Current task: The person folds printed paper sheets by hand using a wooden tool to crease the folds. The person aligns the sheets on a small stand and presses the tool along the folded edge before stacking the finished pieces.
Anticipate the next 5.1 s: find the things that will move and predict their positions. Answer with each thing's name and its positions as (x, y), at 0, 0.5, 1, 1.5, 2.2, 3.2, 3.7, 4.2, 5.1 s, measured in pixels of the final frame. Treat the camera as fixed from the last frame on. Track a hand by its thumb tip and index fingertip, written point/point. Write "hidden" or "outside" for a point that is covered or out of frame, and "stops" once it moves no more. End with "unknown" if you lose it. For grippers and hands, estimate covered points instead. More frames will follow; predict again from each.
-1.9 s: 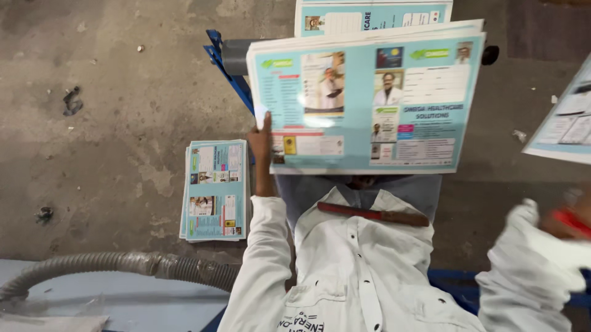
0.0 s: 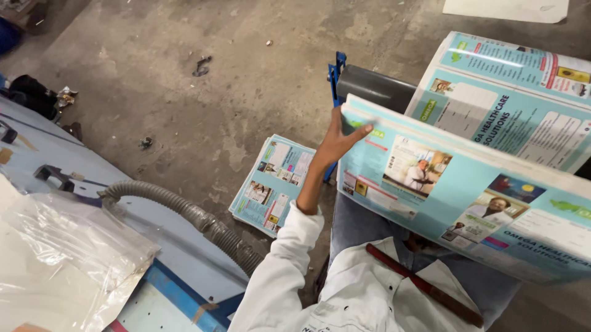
thick stack of turquoise printed sheets: (466, 189) (461, 196) (458, 193) (457, 181) (260, 165) (277, 177) (264, 184) stops
long red tool with wooden handle: (423, 285) (423, 285) (423, 285) (423, 285) (423, 285) (423, 285) (383, 285) (443, 273) (429, 208)
large roll of laminated printed sheets: (508, 101) (508, 101) (508, 101) (508, 101) (508, 101) (508, 101) (508, 101) (509, 123) (547, 122)
left hand: (360, 132)/(346, 109) (353, 100)/(354, 94) (357, 128)/(349, 113) (360, 171)/(344, 151) (247, 200)/(237, 205) (271, 194)/(260, 202) (333, 142)/(332, 137) (497, 84)/(498, 61) (496, 87)/(501, 56)

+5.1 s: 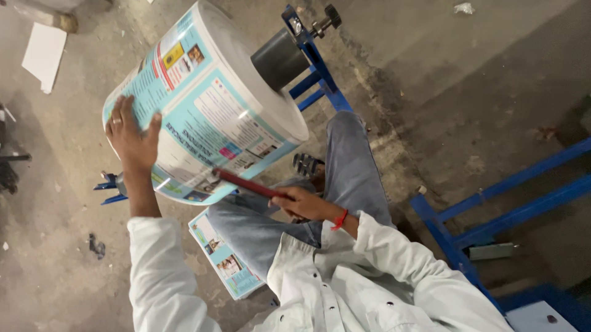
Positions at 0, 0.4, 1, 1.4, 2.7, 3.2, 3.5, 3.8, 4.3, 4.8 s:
long red tool with wooden handle: (268, 193) (276, 176) (320, 143) (295, 117) (294, 107) (251, 164) (284, 108) (285, 95) (277, 158) (314, 96)
large roll of laminated printed sheets: (203, 106) (220, 103) (230, 94) (235, 87) (252, 88) (258, 104) (251, 84) (253, 94) (260, 111) (267, 112)
fanned bunch of glossy printed sheets: hidden hidden hidden hidden (143, 64) (151, 105) (133, 81) (144, 106) (158, 124) (164, 122)
left hand: (160, 115)/(130, 97) (133, 77)/(105, 67) (224, 178)/(208, 169) (205, 161)/(181, 145) (144, 88)/(133, 79) (185, 148)/(143, 126) (132, 114)/(116, 93) (164, 149)/(131, 126) (190, 167)/(153, 148) (193, 167)/(160, 147)
right hand: (276, 201)/(272, 207) (278, 189)/(280, 202) (303, 158)/(295, 172) (271, 133)/(265, 138) (264, 118)/(263, 130) (210, 161)/(216, 173) (248, 120)/(249, 132) (255, 104)/(257, 116) (249, 152)/(251, 165) (280, 123)/(285, 116)

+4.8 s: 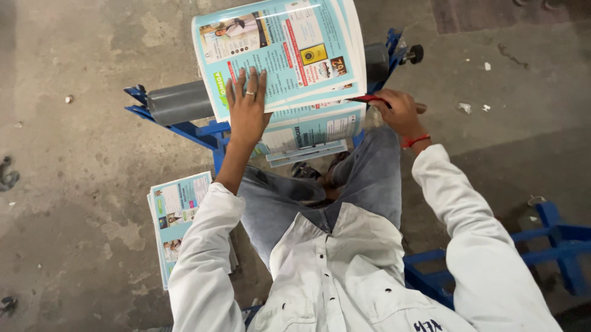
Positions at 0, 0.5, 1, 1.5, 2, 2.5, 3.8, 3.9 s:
long red tool with wooden handle: (380, 101) (372, 131) (372, 95) (377, 161) (370, 126) (360, 115) (321, 119) (309, 131)
large roll of laminated printed sheets: (295, 111) (297, 104) (294, 99) (296, 107) (299, 118) (296, 72) (295, 99) (291, 107)
fanned bunch of glossy printed sheets: (275, 53) (274, 45) (274, 40) (278, 47) (284, 51) (267, 3) (269, 38) (270, 41)
left hand: (267, 108)/(262, 72) (264, 98)/(260, 60) (261, 87)/(258, 52) (270, 92)/(263, 55) (266, 98)/(263, 64) (248, 15)/(242, 7) (253, 86)/(246, 52) (256, 87)/(245, 53)
right hand: (370, 102)/(374, 98) (372, 125)/(372, 121) (368, 96)/(372, 91) (375, 158)/(377, 154) (365, 122)/(364, 130) (361, 111)/(359, 114) (322, 95)/(322, 92) (305, 110)/(302, 105)

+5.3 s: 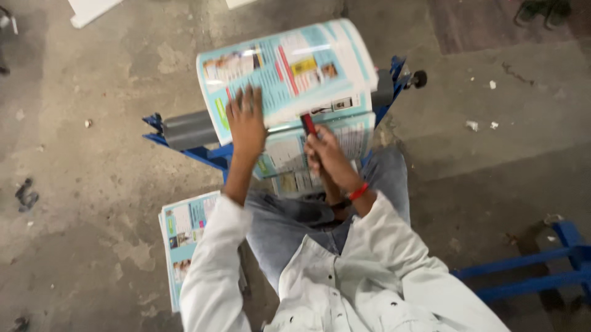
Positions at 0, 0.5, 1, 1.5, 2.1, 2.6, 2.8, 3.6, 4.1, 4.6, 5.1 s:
long red tool with wooden handle: (319, 155) (317, 157) (353, 155) (375, 128) (382, 185) (380, 168) (371, 146) (328, 145) (369, 107) (346, 126) (321, 154)
large roll of laminated printed sheets: (300, 134) (299, 136) (309, 136) (309, 139) (314, 140) (312, 162) (306, 114) (304, 128) (307, 115) (304, 114) (304, 131)
fanned bunch of glossy printed sheets: (282, 76) (282, 76) (281, 79) (282, 82) (285, 85) (291, 100) (286, 51) (284, 70) (276, 64) (278, 56) (281, 73)
left hand: (265, 113)/(255, 82) (267, 123)/(260, 90) (272, 125)/(265, 95) (262, 124)/(264, 93) (267, 122)/(266, 91) (276, 159)/(274, 129) (258, 85)/(255, 57) (273, 110)/(259, 79) (263, 107)/(255, 75) (254, 94)/(249, 63) (271, 118)/(254, 87)
right hand: (312, 131)/(311, 131) (312, 132)/(311, 128) (339, 153)/(338, 150) (375, 134)/(379, 131) (385, 179)/(381, 177) (372, 162)/(371, 169) (371, 145)/(369, 150) (322, 125)/(322, 127) (366, 101)/(365, 102) (346, 124)/(346, 126) (319, 140)/(316, 141)

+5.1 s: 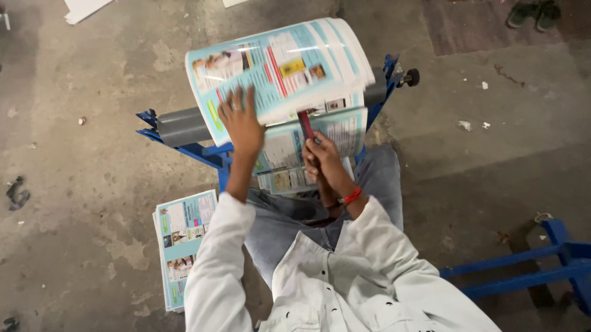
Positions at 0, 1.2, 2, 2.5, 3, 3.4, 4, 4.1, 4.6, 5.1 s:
long red tool with wooden handle: (314, 152) (321, 136) (331, 151) (354, 103) (373, 132) (381, 153) (369, 165) (363, 163) (360, 115) (317, 160)
large roll of laminated printed sheets: (297, 129) (290, 122) (298, 135) (297, 121) (304, 146) (307, 147) (307, 161) (304, 160) (295, 103) (293, 142)
fanned bunch of glossy printed sheets: (275, 72) (267, 65) (275, 75) (274, 64) (278, 87) (280, 88) (285, 102) (285, 101) (275, 45) (278, 80)
left hand: (265, 116)/(249, 86) (258, 118)/(248, 87) (260, 124)/(252, 91) (262, 105)/(255, 73) (262, 125)/(263, 103) (262, 128)/(263, 105) (263, 143)/(267, 120) (275, 153)/(266, 123) (257, 67)/(251, 46) (262, 118)/(261, 95)
right hand: (312, 138)/(309, 139) (325, 118)/(323, 116) (327, 130)/(321, 131) (343, 100)/(342, 101) (372, 129)/(370, 124) (374, 152)/(371, 151) (358, 154)/(360, 163) (352, 152)/(353, 162) (357, 111)/(356, 111) (317, 132)/(317, 127)

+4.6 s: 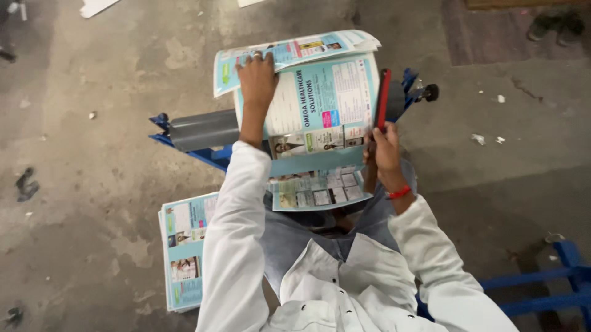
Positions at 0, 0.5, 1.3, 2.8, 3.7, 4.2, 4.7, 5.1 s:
long red tool with wooden handle: (378, 129) (330, 174) (334, 153) (333, 153) (371, 125) (318, 176) (369, 122) (333, 161)
large roll of laminated printed sheets: (309, 111) (306, 152) (311, 130) (311, 124) (313, 112) (316, 148) (308, 124) (307, 137)
fanned bunch of glossy printed sheets: (294, 51) (295, 88) (291, 73) (294, 66) (300, 53) (295, 87) (300, 62) (298, 78)
left hand: (274, 72)/(268, 51) (275, 125)/(276, 103) (262, 103)/(266, 80) (267, 93)/(270, 74) (271, 76)/(273, 64) (275, 124)/(277, 103) (276, 86)/(277, 70) (270, 110)/(272, 90)
right hand: (375, 126)/(374, 125) (332, 146)/(333, 139) (333, 149)/(333, 143) (333, 148)/(331, 144) (366, 119)/(365, 118) (313, 157)/(313, 154) (359, 118)/(358, 116) (327, 144)/(326, 141)

